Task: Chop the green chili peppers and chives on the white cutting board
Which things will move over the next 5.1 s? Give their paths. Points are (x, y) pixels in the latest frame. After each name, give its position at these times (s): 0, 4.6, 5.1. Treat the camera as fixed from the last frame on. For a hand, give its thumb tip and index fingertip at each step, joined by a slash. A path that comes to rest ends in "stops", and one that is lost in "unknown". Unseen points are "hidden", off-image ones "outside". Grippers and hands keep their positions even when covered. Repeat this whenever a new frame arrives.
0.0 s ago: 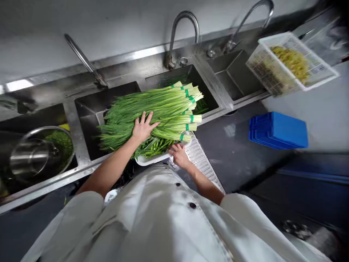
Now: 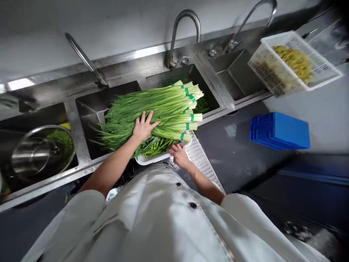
large bunch of green chili peppers: (161, 147) (169, 144) (168, 145)
left hand: (151, 131)/(161, 120) (158, 150)/(162, 148) (165, 148)/(166, 148)
right hand: (174, 156)/(168, 152) (167, 137)/(168, 136) (166, 138)/(168, 137)

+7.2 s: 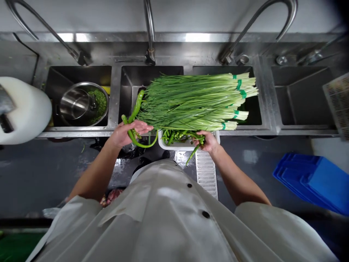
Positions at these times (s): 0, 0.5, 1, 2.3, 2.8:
large bunch of green chili peppers: (195, 139) (194, 143) (204, 156) (194, 157) (196, 160)
small bunch of curved green chili peppers: (136, 125) (173, 114) (185, 116) (79, 152) (166, 160)
left hand: (138, 123)/(145, 127) (173, 109)/(185, 111) (188, 110)/(195, 110) (72, 151)/(85, 144) (172, 154)/(174, 153)
right hand: (196, 134)/(197, 134) (192, 135)/(194, 134) (203, 148)/(205, 147) (196, 153)/(196, 151) (198, 154)/(199, 153)

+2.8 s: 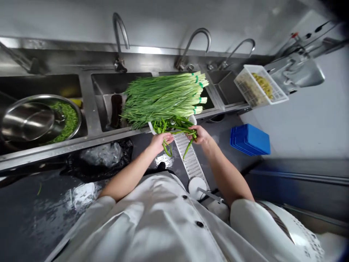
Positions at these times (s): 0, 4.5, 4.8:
large bunch of green chili peppers: (187, 135) outside outside
small bunch of curved green chili peppers: (165, 143) hidden outside
right hand: (187, 129)/(188, 129) outside outside

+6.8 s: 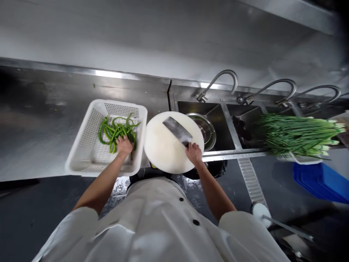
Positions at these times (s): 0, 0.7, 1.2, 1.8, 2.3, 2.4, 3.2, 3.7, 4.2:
steel cleaver: (178, 132) (211, 141) (203, 151) (196, 143) (198, 143) (198, 143) (198, 143) (197, 140) (193, 142)
handful of long green chili peppers: hidden (123, 153) (171, 139) (173, 140) (171, 139) (168, 137) (168, 140) (175, 141) (170, 142)
right hand: (187, 148)/(189, 145) (222, 149)/(222, 153) (218, 162)/(222, 167) (207, 158)/(209, 161) (207, 158)/(208, 162) (207, 158)/(208, 163) (207, 158)/(209, 161) (208, 157)/(203, 152) (202, 160)/(198, 155)

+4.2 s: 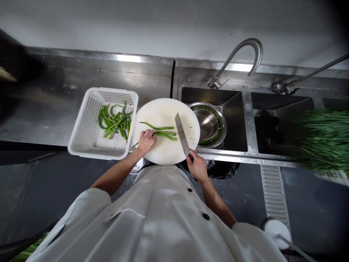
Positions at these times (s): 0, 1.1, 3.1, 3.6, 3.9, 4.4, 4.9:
left hand: (157, 141)/(156, 139) (119, 134)/(117, 136) unknown
right hand: (188, 156)/(186, 151) (185, 148)/(187, 146) (184, 148)/(187, 152) (184, 148)/(187, 152) (185, 148)/(185, 148) (186, 149)/(184, 149) (184, 151)/(183, 148)

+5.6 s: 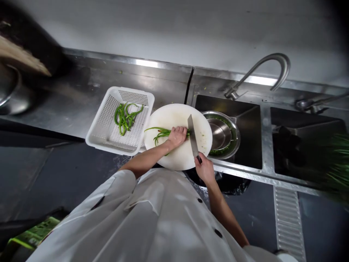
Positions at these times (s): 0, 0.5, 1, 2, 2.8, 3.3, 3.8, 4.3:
steel cleaver: (193, 137) (194, 138) (193, 136) (202, 130) (190, 137) (193, 135) (187, 131) (185, 130)
left hand: (188, 140)/(186, 129) (124, 127)/(127, 125) (126, 115)/(128, 111) (185, 139)/(182, 122) (178, 131)/(178, 127) (180, 132)/(181, 129) stops
right hand: (196, 157)/(194, 155) (196, 157)/(197, 157) (194, 155)/(197, 155) (206, 150)/(205, 146) (194, 159)/(194, 157) (198, 159)/(198, 158) (193, 152)/(193, 150) (191, 152)/(192, 151)

